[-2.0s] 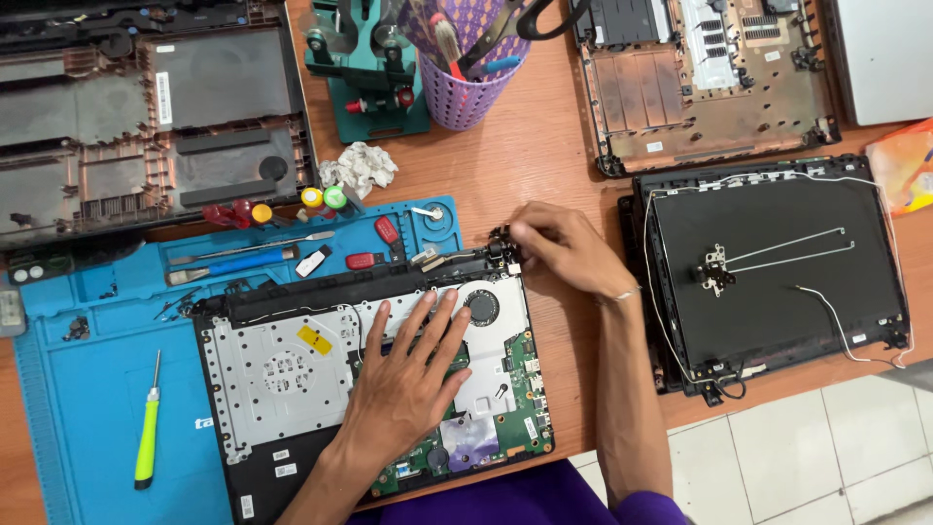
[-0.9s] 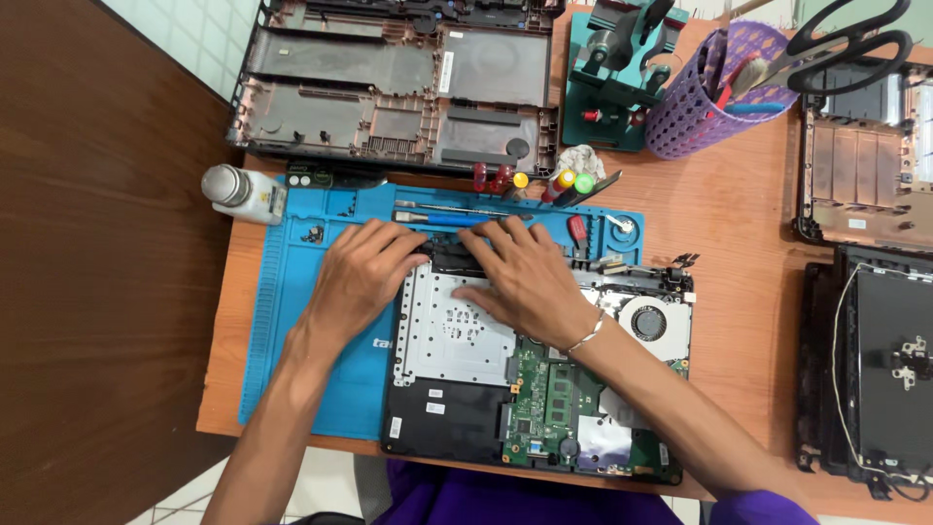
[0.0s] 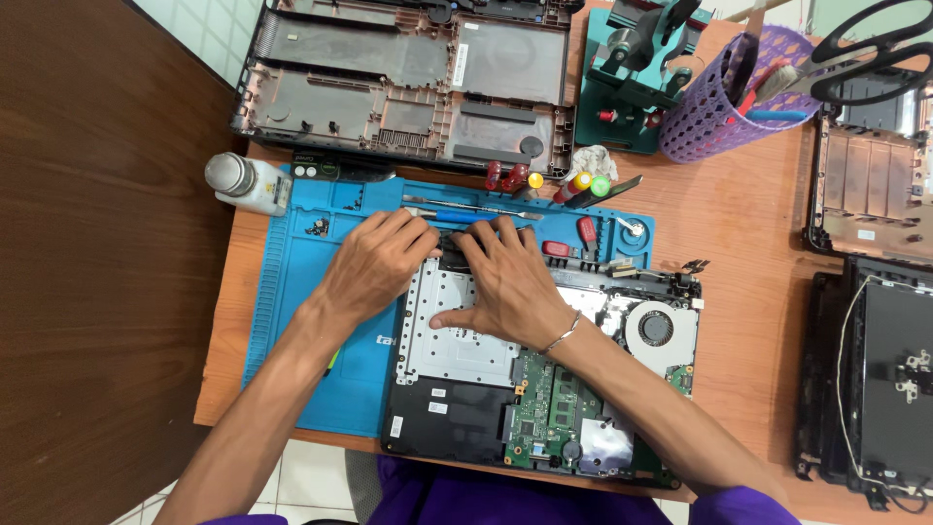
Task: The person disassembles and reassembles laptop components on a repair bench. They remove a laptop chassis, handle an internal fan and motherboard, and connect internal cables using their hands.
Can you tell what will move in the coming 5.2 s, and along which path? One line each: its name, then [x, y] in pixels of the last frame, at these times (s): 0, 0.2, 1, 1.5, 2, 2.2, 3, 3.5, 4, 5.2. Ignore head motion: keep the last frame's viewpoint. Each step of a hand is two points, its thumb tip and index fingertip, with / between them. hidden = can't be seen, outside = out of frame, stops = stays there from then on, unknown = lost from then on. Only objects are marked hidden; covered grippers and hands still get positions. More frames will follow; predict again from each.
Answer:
right hand: [434, 336]/[460, 238] [434, 335]/[459, 237] [434, 336]/[459, 241] [433, 338]/[461, 245] [440, 340]/[469, 255] [437, 341]/[465, 255] [430, 343]/[461, 252] [418, 345]/[458, 254] stops

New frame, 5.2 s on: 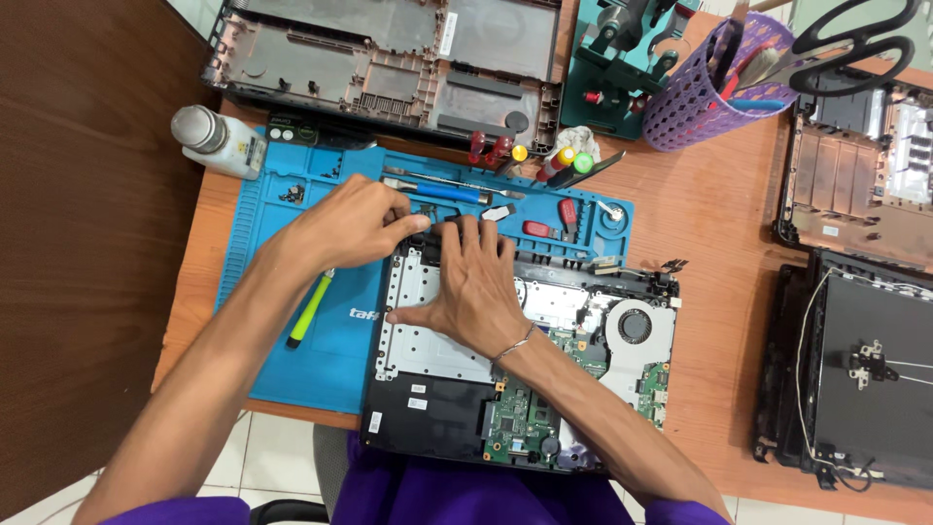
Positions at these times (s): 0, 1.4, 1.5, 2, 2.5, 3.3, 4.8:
left hand: [423, 221]/[401, 223] [411, 221]/[401, 209] [403, 237]/[396, 221] [386, 308]/[382, 281] [366, 312]/[360, 285] [395, 312]/[380, 285] [571, 326]/[586, 327]
right hand: [394, 327]/[445, 235] [448, 300]/[457, 237] [465, 306]/[472, 246] [677, 348]/[685, 308] [658, 370]/[692, 317] [689, 363]/[707, 314] [606, 342]/[623, 314]

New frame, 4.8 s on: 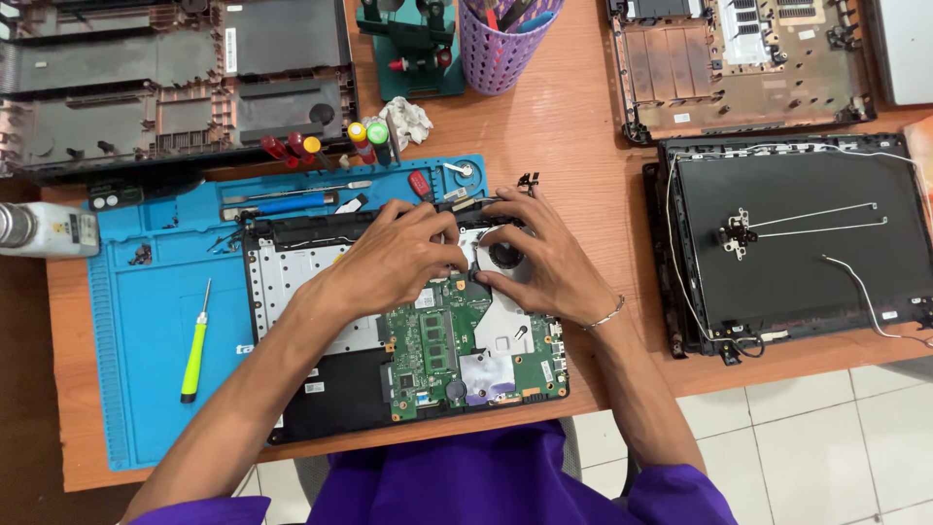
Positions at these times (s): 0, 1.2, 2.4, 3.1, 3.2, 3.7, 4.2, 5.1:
left hand: [446, 277]/[459, 273] [426, 271]/[458, 271] [443, 279]/[435, 275] stops
right hand: [482, 280]/[486, 249] [481, 283]/[484, 250] [465, 278]/[466, 272] [489, 297]/[458, 254] [494, 297]/[461, 254] [500, 303]/[471, 251] [498, 303]/[473, 245] [501, 311]/[481, 240]

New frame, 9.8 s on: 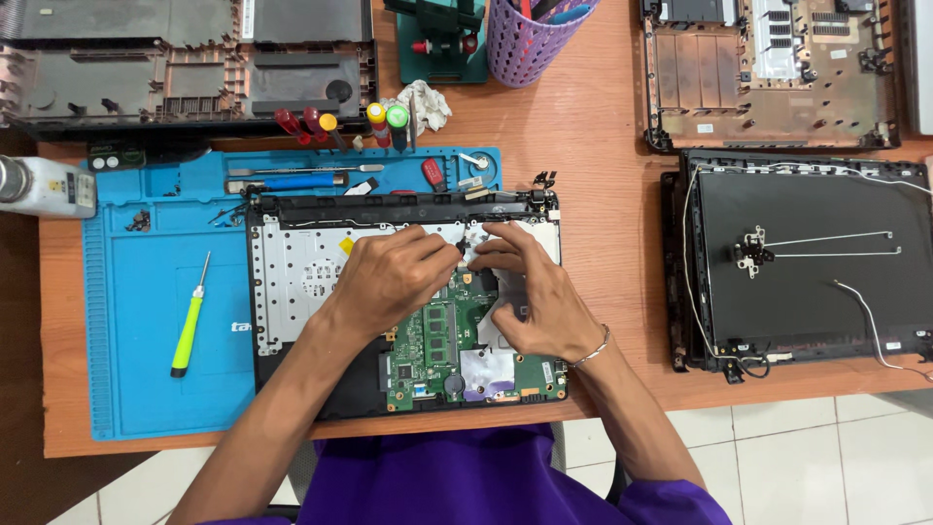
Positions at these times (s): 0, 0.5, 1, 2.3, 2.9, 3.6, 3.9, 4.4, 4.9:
left hand: [445, 271]/[440, 265] [447, 269]/[440, 264] [446, 269]/[439, 262] [449, 264]/[440, 261] [449, 263]/[440, 259] [449, 261]/[442, 258] [449, 261]/[442, 256] [455, 269]/[450, 256] [475, 271]/[462, 264]
right hand: [505, 307]/[490, 224] [507, 308]/[490, 225] [506, 309]/[491, 226] [504, 298]/[495, 217] [505, 296]/[495, 215] [502, 297]/[493, 213] [503, 297]/[492, 212] [523, 275]/[517, 208] [559, 232]/[552, 202]

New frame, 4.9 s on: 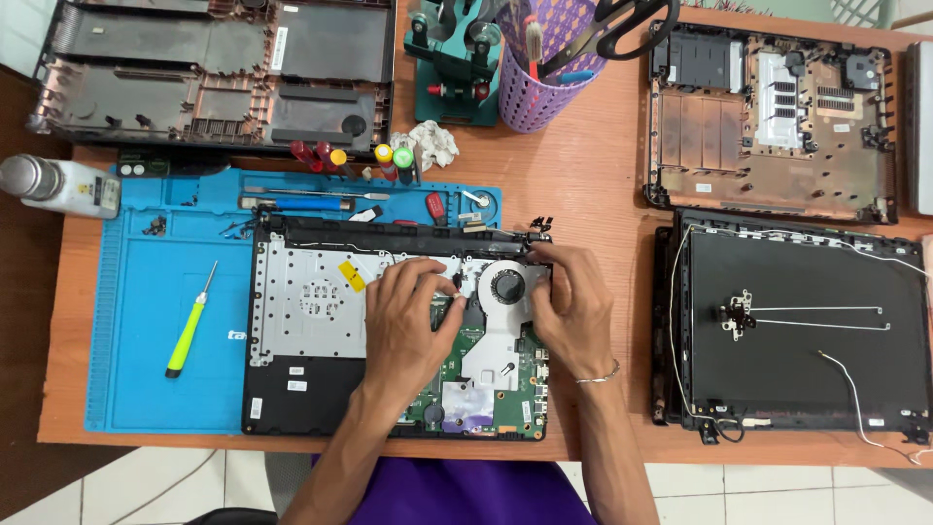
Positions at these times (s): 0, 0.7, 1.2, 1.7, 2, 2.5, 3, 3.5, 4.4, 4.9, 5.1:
power jack with thin cable: hidden hidden hidden [547, 254] [547, 253] [545, 255] [546, 255] [548, 259] [547, 257] [560, 252] [579, 259]
left hand: [461, 305]/[449, 297] [452, 289]/[442, 279] [453, 287]/[445, 270] [460, 264]/[453, 259] [457, 264]/[453, 256] [453, 256]/[453, 248] [452, 263]/[447, 259] [458, 267]/[450, 263] [454, 266]/[451, 265] [464, 268]/[459, 261] [481, 265]/[476, 257]
right hand: [545, 275]/[540, 246] [487, 274]/[489, 250] [507, 261]/[503, 247] [551, 266]/[542, 243] [551, 266]/[548, 247] [548, 262]/[549, 249] [549, 263]/[550, 250] [551, 270]/[551, 252] [550, 268]/[549, 251] [560, 264]/[563, 245] [578, 270]/[585, 251]

